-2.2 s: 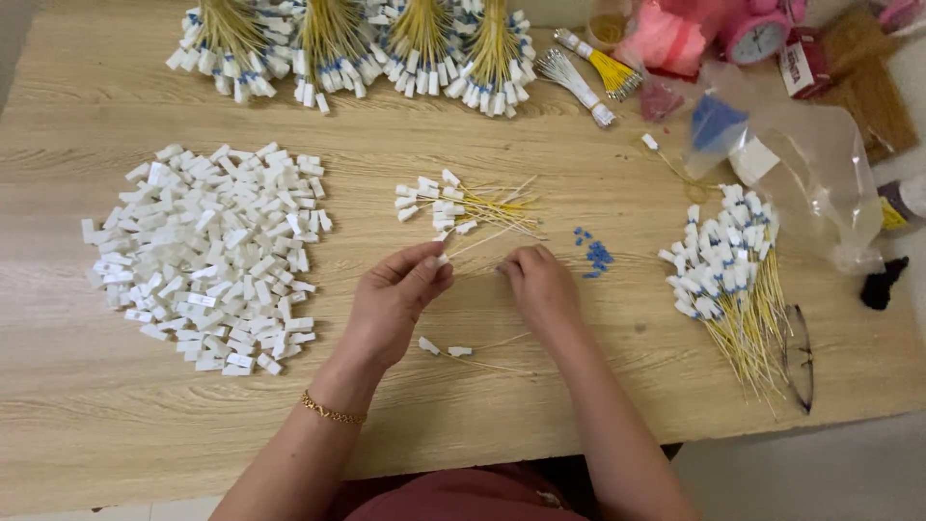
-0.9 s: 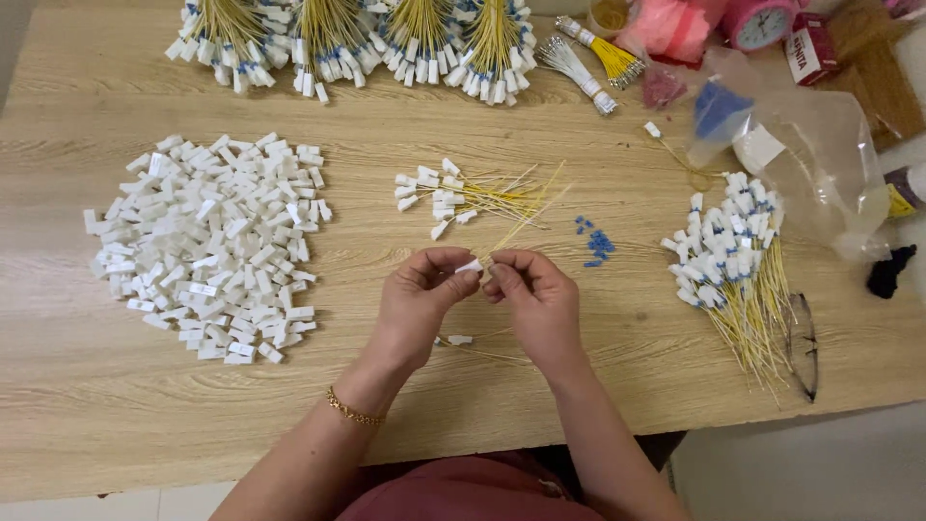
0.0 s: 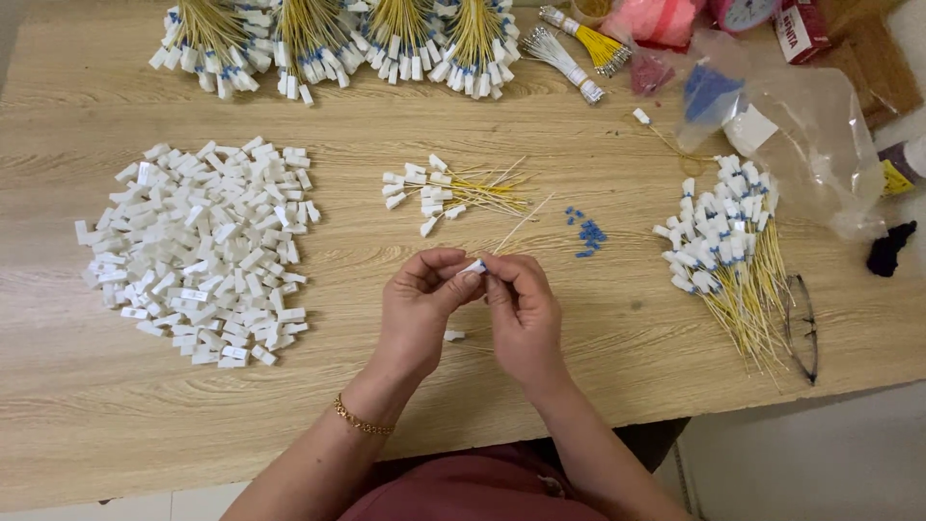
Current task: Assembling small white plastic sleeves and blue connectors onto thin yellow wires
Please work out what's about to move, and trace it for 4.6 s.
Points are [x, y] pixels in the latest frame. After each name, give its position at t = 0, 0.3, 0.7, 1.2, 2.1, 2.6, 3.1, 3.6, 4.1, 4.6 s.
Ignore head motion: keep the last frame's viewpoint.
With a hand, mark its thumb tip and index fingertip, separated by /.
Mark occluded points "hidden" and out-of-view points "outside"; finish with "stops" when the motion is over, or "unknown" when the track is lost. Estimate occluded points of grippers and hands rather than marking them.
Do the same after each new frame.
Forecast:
yellow wire with white sleeve: [483, 263] [471, 272] [454, 289] [430, 310] stops
yellow wire with white sleeve: hidden hidden hidden hidden [422, 178] [449, 201] [500, 255] [498, 256] [493, 259] [429, 298]
left hand: [475, 274]/[461, 256] [463, 284]/[453, 265] [454, 280]/[450, 267] [419, 185]/[421, 175] [419, 186]/[421, 172] [444, 212]/[448, 202] [496, 269]/[488, 243] [502, 273]/[487, 246] [489, 270]/[478, 251] [452, 264]/[454, 255]
right hand: [494, 275]/[484, 259] [478, 292]/[471, 270] [517, 272]/[516, 247] [594, 271]/[597, 261] [576, 262]/[581, 263] [536, 264]/[531, 253] [514, 256]/[512, 248] [511, 260]/[506, 251] [500, 274]/[496, 256] [595, 252]/[597, 244]

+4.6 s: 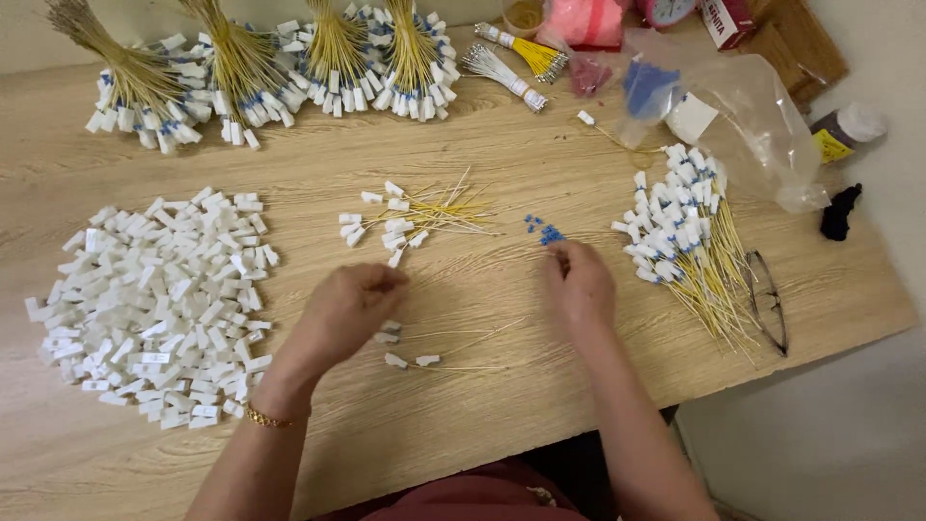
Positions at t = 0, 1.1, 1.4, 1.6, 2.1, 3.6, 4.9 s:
yellow wire with white sleeve: hidden [392, 178] [383, 189] [386, 193] [407, 226] [458, 263] [411, 326]
left hand: [407, 295]/[409, 285] [385, 184]/[395, 169] [378, 197]/[387, 172] [378, 203]/[390, 182] [377, 220]/[396, 222] [442, 267]/[447, 252] [406, 230]/[398, 208]
right hand: [551, 261]/[552, 252] [534, 233]/[538, 220] [525, 228]/[529, 215] [522, 226]/[528, 219] [500, 223]/[509, 226] [462, 275]/[458, 255] [557, 233]/[547, 221]

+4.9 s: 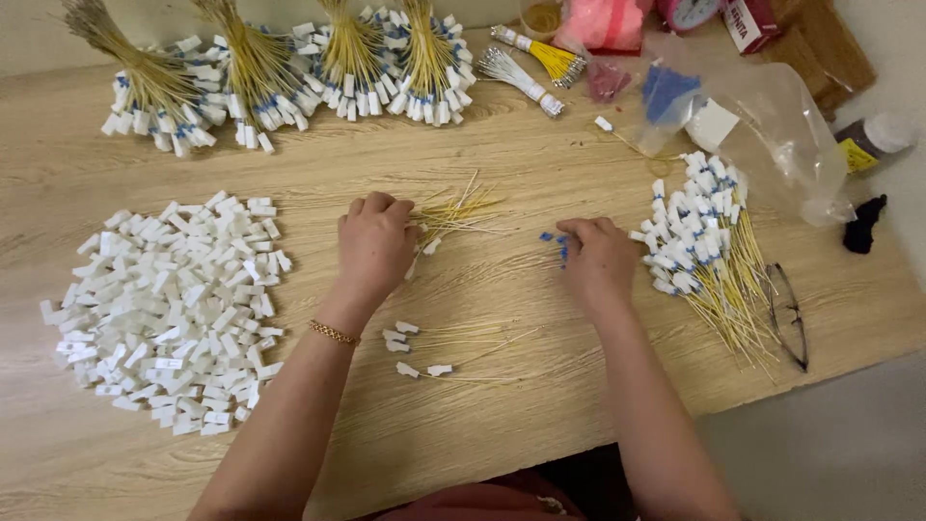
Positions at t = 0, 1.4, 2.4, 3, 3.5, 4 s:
yellow wire with white sleeve: hidden hidden [408, 210] [440, 225] [469, 244] [472, 249]
left hand: [417, 234]/[410, 211] [408, 216]/[415, 207] [410, 208]/[412, 198] [430, 238]/[428, 218] [454, 254]/[454, 236] [459, 262]/[458, 244]
right hand: [571, 239]/[561, 227] [518, 240]/[525, 241] [522, 251]/[519, 233] [525, 262]/[522, 251] [530, 264]/[523, 249] [528, 271]/[519, 253]

